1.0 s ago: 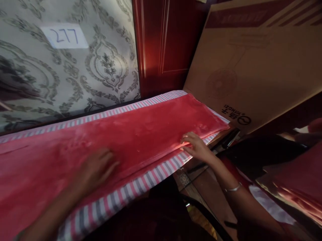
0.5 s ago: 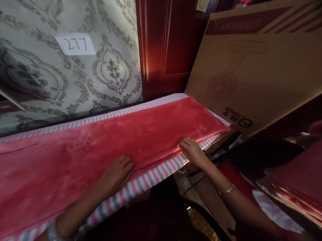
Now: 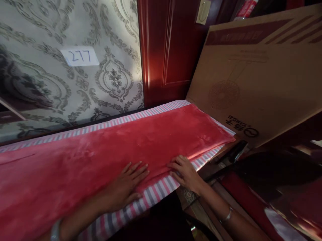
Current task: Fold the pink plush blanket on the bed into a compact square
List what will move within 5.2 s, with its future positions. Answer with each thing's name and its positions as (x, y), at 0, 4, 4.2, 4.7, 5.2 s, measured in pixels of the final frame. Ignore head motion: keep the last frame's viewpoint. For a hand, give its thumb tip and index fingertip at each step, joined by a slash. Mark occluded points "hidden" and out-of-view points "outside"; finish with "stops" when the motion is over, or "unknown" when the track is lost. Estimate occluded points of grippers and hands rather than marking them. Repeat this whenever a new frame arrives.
pink plush blanket: (103, 159) (121, 138) stops
left hand: (143, 194)/(151, 172) (158, 155)/(165, 141) (158, 160)/(167, 150) (166, 160)/(167, 153) (162, 158)/(166, 157)
right hand: (170, 172)/(166, 167) (215, 123)/(218, 125) (218, 123)/(219, 125) (216, 123)/(217, 124) (224, 122)/(221, 121)

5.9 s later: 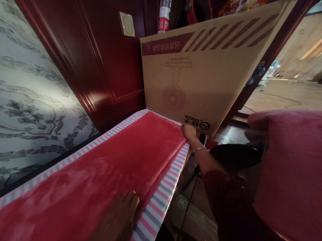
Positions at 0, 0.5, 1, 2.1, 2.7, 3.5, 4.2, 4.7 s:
pink plush blanket: (73, 197) (77, 203) (77, 203) (77, 203) (63, 232) (70, 240) outside outside
left hand: (131, 209)/(138, 198) (142, 200)/(145, 179) (145, 202)/(149, 182) outside outside outside unknown
right hand: (182, 127)/(182, 127) (166, 132)/(166, 126) (161, 138)/(162, 129) (139, 180)/(137, 165) outside outside outside (88, 231)/(80, 210)

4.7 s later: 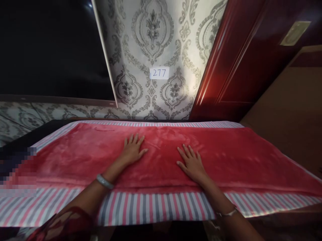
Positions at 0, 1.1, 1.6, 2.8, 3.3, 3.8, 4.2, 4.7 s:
left hand: (146, 149)/(143, 137) (145, 150)/(142, 141) (145, 150)/(142, 140) (165, 150)/(167, 144) (165, 151)/(166, 145) (164, 152)/(167, 146) (165, 152)/(168, 148) (165, 152)/(167, 152)
right hand: (177, 159)/(177, 147) (167, 146)/(164, 148) (167, 145)/(166, 140) (169, 143)/(167, 144) (168, 145)/(165, 144) (169, 146)/(166, 143) (170, 144)/(167, 145) (169, 145)/(168, 147)

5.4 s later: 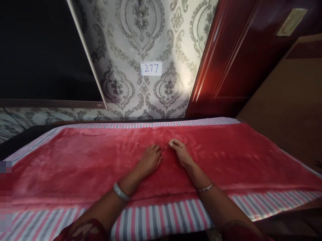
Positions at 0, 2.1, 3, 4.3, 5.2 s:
left hand: (162, 157)/(163, 156) (162, 155)/(167, 150) (162, 155)/(163, 152) (163, 156)/(165, 148) (185, 164)/(186, 168)

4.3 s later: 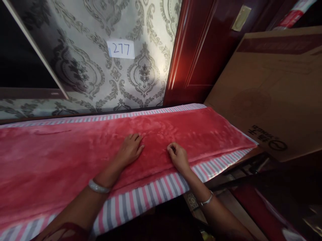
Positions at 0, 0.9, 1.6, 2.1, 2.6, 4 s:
left hand: (143, 145)/(144, 137) (163, 149)/(164, 152) (159, 147)/(160, 150) (161, 151)/(164, 152) (161, 153)/(164, 156) (162, 153)/(165, 156)
right hand: (169, 148)/(168, 150) (169, 148)/(167, 149) (163, 150)/(162, 149) (165, 147)/(164, 148) (165, 149)/(165, 151) (164, 151)/(165, 152)

